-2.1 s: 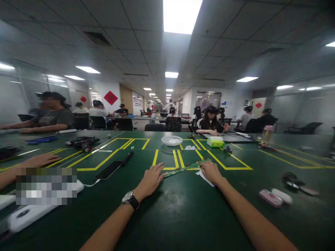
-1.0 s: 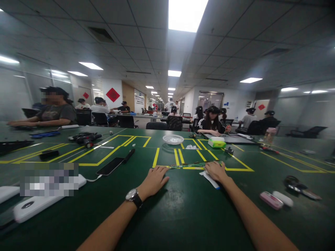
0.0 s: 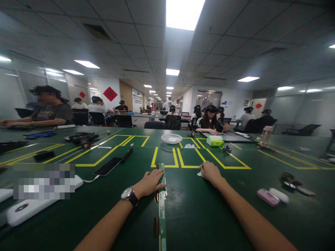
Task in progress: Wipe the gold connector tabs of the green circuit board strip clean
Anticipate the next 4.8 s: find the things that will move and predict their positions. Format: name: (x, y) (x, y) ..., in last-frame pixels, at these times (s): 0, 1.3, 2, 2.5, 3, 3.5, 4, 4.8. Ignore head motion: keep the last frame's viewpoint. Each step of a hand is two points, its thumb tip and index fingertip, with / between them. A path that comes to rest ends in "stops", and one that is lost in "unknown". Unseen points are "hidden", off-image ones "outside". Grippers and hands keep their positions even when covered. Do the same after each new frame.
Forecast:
long green circuit board strip: (162, 199) (162, 200) (163, 201) (161, 200) (162, 198) (170, 191) (204, 163) (202, 162)
white flat ribbon cable with blue tip: hidden (175, 191) (175, 191) (176, 192) (176, 192) (184, 184) (212, 171) (209, 178)
left hand: (165, 185)/(166, 172) (167, 189)/(167, 173) (167, 188)/(167, 174) (168, 188)/(169, 174) (168, 188)/(169, 173) (163, 167)/(164, 159) (168, 178)/(169, 168) (170, 185)/(171, 175)

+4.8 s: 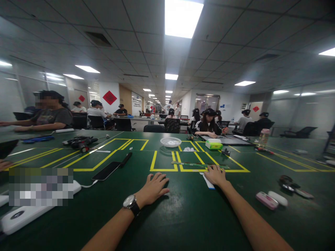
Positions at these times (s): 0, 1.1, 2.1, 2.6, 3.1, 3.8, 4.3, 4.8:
long green circuit board strip: (201, 165) (166, 200) (165, 203) (165, 203) (163, 203) (163, 204) (163, 201) (197, 167)
white flat ribbon cable with blue tip: (208, 182) (212, 174) (176, 194) (177, 195) (178, 195) (178, 194) (180, 196) (208, 176)
left hand: (169, 189)/(171, 179) (165, 190)/(166, 177) (165, 190)/(167, 178) (165, 189)/(168, 178) (166, 188)/(169, 178) (165, 188)/(168, 177) (160, 170)/(162, 164) (164, 175)/(165, 170)
right hand: (206, 171)/(207, 167) (193, 172)/(192, 172) (177, 189)/(173, 189) (177, 189)/(172, 188) (177, 189)/(172, 188) (179, 186)/(169, 187) (174, 187)/(165, 186) (208, 168)/(207, 169)

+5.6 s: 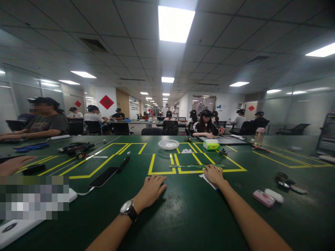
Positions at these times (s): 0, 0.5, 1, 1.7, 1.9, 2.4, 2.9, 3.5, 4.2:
long green circuit board strip: (196, 167) (175, 180) (159, 206) (160, 207) stops
white flat ribbon cable with blue tip: (208, 181) (214, 183) (214, 183) (179, 197) (177, 198) (174, 201) stops
left hand: (166, 185)/(168, 178) (168, 183)/(171, 178) (164, 188)/(166, 181) (167, 193)/(166, 180) (168, 195)/(166, 180) stops
right hand: (205, 169)/(205, 168) (188, 178)/(184, 175) (183, 179)/(178, 178) (176, 186)/(173, 185) (173, 189)/(170, 187) (169, 189)/(167, 187) (170, 189)/(168, 187) (169, 190)/(167, 188) (169, 190)/(166, 189)

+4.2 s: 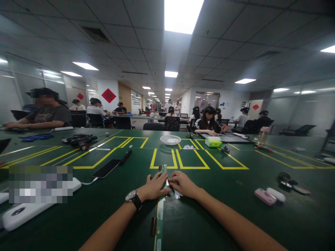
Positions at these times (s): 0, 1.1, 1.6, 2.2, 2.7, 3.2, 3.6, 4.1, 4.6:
long green circuit board strip: (161, 202) (163, 198) (193, 166) (190, 176) (162, 200) (159, 200) stops
white flat ribbon cable with blue tip: (177, 193) (180, 191) (208, 178) (211, 179) (211, 179) (207, 178) (178, 190) (172, 193) (173, 192)
left hand: (170, 190)/(171, 174) (163, 168)/(160, 155) (164, 173)/(163, 160) (167, 178)/(168, 166) (168, 188)/(168, 176) (166, 187)/(162, 174) (167, 188)/(164, 173) unknown
right hand: (171, 184)/(168, 183) (173, 182)/(166, 183) (207, 167)/(204, 166) (203, 169)/(198, 166) (169, 192)/(160, 186) (202, 168)/(203, 169) (175, 182)/(173, 182) (169, 185)/(166, 185) (169, 185)/(166, 185)

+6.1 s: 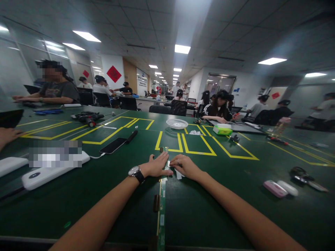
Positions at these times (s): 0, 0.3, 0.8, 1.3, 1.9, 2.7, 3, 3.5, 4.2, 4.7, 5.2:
long green circuit board strip: (163, 181) (162, 181) (183, 158) (197, 152) (194, 153) (166, 179) stops
white flat ribbon cable with blue tip: (178, 174) (178, 175) (199, 162) (213, 166) (214, 167) (207, 160) (200, 161) (184, 179) (185, 180) (184, 177) (184, 175)
left hand: (174, 174)/(171, 155) (172, 174)/(171, 151) (172, 160)/(172, 146) (172, 165)/(173, 150) (173, 165)/(176, 151) (170, 171)/(170, 155) (170, 172)/(170, 158) (172, 173)/(172, 158) stops
right hand: (174, 166)/(169, 167) (176, 167)/(168, 167) (200, 155)/(196, 155) (210, 154)/(207, 152) (208, 155)/(202, 153) (206, 154)/(205, 153) (201, 157)/(199, 157) (178, 169)/(175, 169) (177, 169)/(174, 168) (176, 167)/(173, 167) (175, 167)/(174, 165)

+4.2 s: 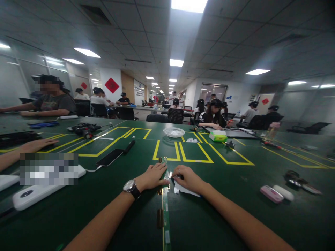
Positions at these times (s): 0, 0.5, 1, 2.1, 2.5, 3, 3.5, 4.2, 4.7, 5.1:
long green circuit board strip: (165, 192) (165, 190) (165, 190) (165, 191) (164, 192) (164, 189) (189, 162) (192, 161) (163, 178) (161, 188)
white flat ribbon cable with blue tip: (183, 189) (182, 186) (182, 184) (180, 185) (181, 185) (180, 186) (205, 168) (208, 172) (212, 173) (203, 170)
left hand: (170, 182)/(170, 167) (171, 182)/(171, 167) (172, 181)/(171, 166) (171, 180)/(171, 168) (171, 181)/(171, 168) (169, 166)/(170, 157) (170, 169)/(170, 160) (167, 172)/(171, 164) (163, 174)/(167, 166) (167, 177)/(168, 167)
right hand: (175, 179)/(172, 177) (174, 176)/(171, 176) (173, 176)/(172, 174) (175, 177)/(173, 177) (176, 177)/(171, 176) (176, 177)/(167, 178) (207, 161)/(204, 160) (207, 163)/(202, 163) (174, 182)/(167, 178) (204, 163)/(203, 164)

